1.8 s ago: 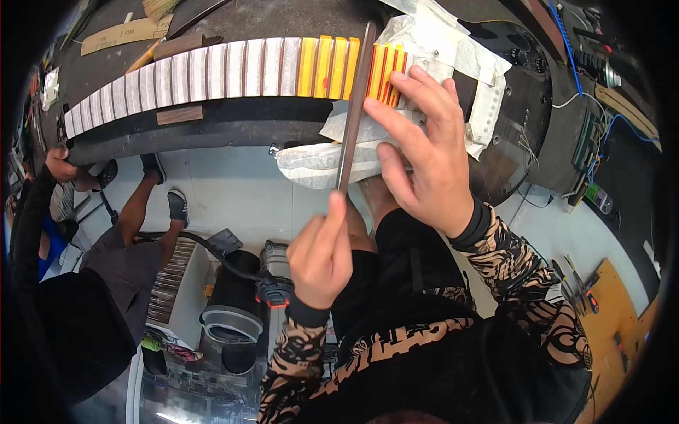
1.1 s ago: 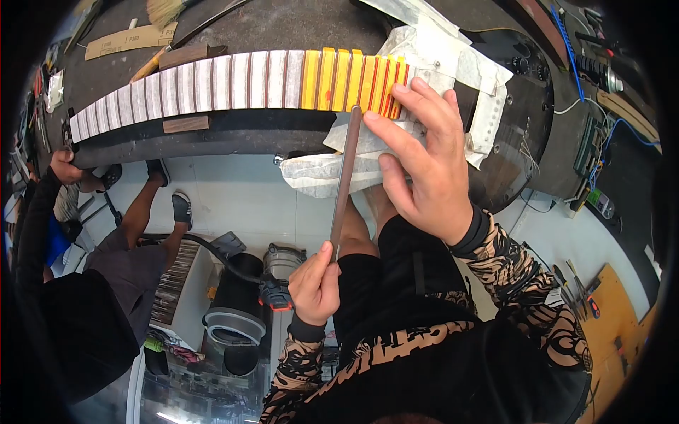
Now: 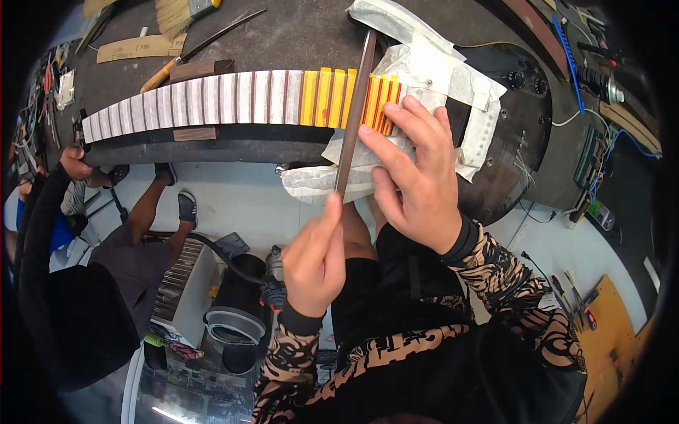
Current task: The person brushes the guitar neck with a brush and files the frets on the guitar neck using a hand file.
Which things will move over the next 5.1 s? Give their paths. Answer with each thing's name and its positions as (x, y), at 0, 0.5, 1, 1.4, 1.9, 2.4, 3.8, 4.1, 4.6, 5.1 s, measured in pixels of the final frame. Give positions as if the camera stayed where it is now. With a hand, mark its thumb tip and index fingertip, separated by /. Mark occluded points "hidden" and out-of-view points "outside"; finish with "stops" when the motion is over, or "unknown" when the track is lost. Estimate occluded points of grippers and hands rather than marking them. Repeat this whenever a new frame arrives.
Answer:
long metal hand file: (350, 138) (331, 132) (341, 200) (342, 186) (340, 175) (347, 128) (342, 189) (334, 129) (348, 164) (353, 117)
left hand: (330, 225)/(334, 189) (323, 227)/(322, 198) (332, 269)/(335, 251) (333, 254)/(337, 234) (332, 251)/(335, 229) (336, 222)/(340, 191) (334, 256)/(336, 235) (330, 218)/(334, 188) (338, 249)/(342, 220) (342, 225)/(347, 187)

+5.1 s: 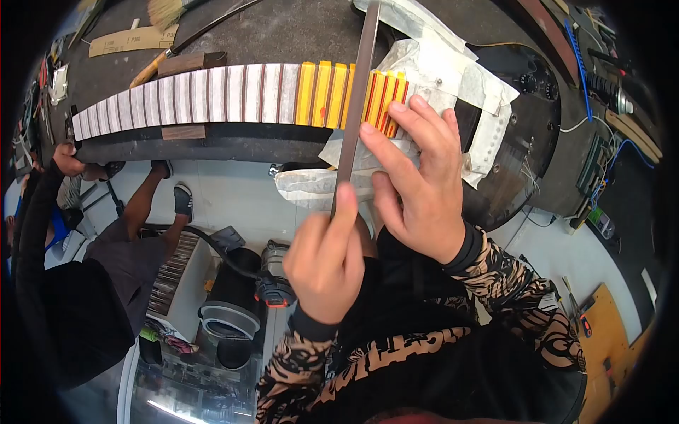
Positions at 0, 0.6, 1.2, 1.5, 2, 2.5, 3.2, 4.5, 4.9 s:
long metal hand file: (354, 117) (344, 173) (346, 156) (338, 199) (348, 144) (350, 144) (334, 208) (350, 144) (340, 206)
left hand: (339, 232)/(346, 194) (332, 251)/(335, 228) (330, 242)/(337, 215) (325, 257)/(330, 241) (331, 237)/(337, 213) (334, 225)/(338, 203) (323, 271)/(325, 258) (332, 227)/(335, 204) (327, 269)/(329, 256)

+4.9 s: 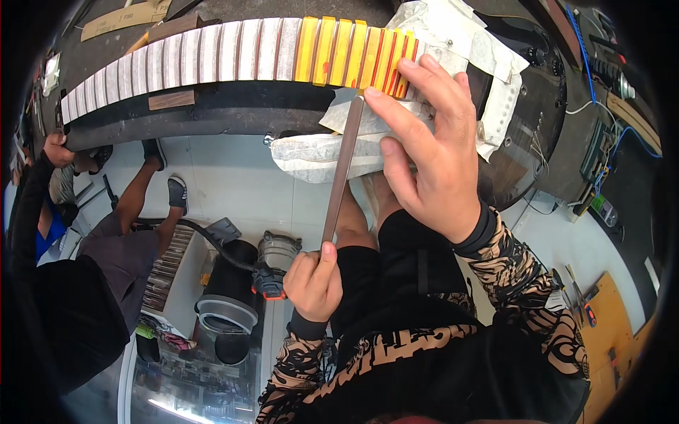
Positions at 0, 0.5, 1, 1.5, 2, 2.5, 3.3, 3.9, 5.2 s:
long metal hand file: (341, 183) (355, 106) (342, 158) (330, 189) (356, 113) (358, 79) (354, 94) (328, 195) (352, 137)
left hand: (327, 254)/(330, 237) (331, 217)/(341, 182) (327, 235)/(330, 216) (321, 256)/(323, 240) (333, 217)/(342, 184) (334, 192)/(342, 152) (334, 205)/(343, 164) (317, 263)/(317, 246) (326, 230)/(330, 202)

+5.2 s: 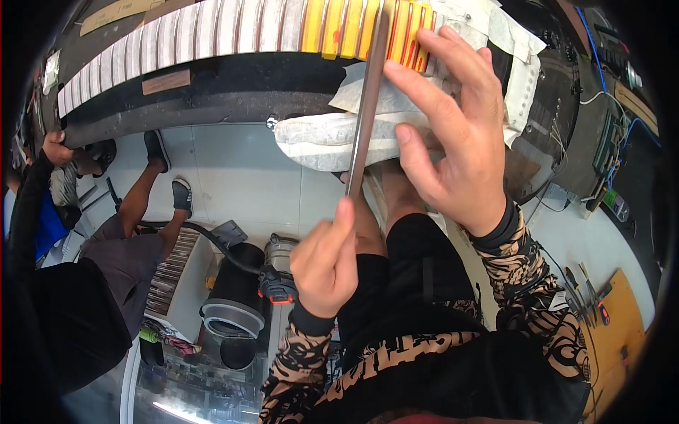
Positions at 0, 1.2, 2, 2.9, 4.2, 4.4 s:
long metal hand file: (365, 122) (352, 160) (360, 116) (372, 49) (373, 58) (359, 144)
left hand: (336, 227)/(342, 193) (330, 252)/(334, 226) (328, 223)/(339, 182) (341, 185)/(351, 128) (347, 193)/(356, 133) (335, 251)/(341, 217)

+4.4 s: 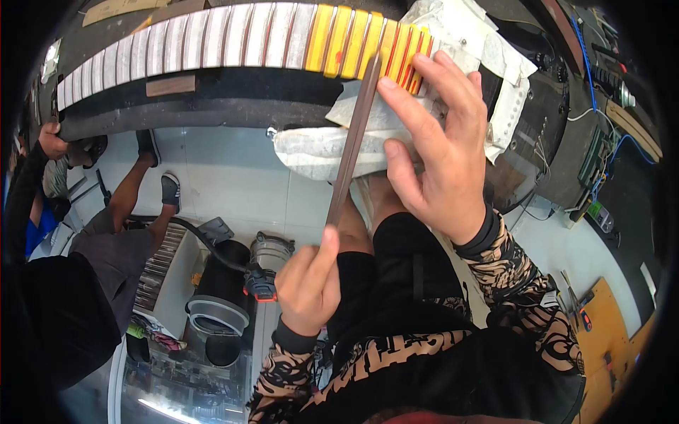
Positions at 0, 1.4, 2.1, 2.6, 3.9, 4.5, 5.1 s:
long metal hand file: (350, 154) (363, 132) (370, 94) (351, 157) (279, 269) (277, 396) (214, 385)
left hand: (324, 253)/(331, 221) (328, 223)/(338, 191) (340, 201)/(352, 160) (322, 250)/(324, 227) (292, 383)/(291, 365) (291, 407)/(298, 400) (251, 399)/(254, 389)
right hand: (402, 142)/(379, 87) (405, 137)/(383, 88) (405, 139)/(380, 87) (404, 139)/(380, 88) (306, 362)/(265, 371) outside unknown

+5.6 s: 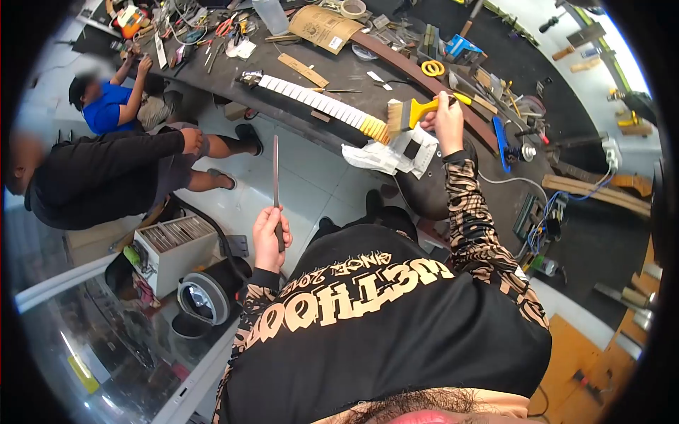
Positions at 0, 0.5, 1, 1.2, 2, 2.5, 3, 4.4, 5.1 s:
long metal hand file: (276, 189) (260, 191) (226, 218) (230, 211) (228, 142) (234, 124) (265, 115) (254, 154) (358, 161)
yellow-handled paintbrush: (412, 113) (394, 120) (369, 124) (334, 127) (259, 71) (321, 58) (326, 63) stops
left hand: (274, 209)/(280, 210) (255, 209)/(261, 211) (226, 236)/(230, 237) (227, 227)/(230, 230) (225, 164)/(228, 167) (229, 147)/(231, 149) (248, 144)/(242, 140) (257, 191)/(262, 189) (346, 182)/(347, 170)
right hand: (443, 93)/(434, 100) (401, 105)/(405, 105) (367, 104)/(378, 105) (337, 111)/(346, 111) (258, 64)/(264, 62) (337, 54)/(338, 57) (300, 79)/(294, 62) (390, 173)/(379, 163) (386, 154)/(385, 137)

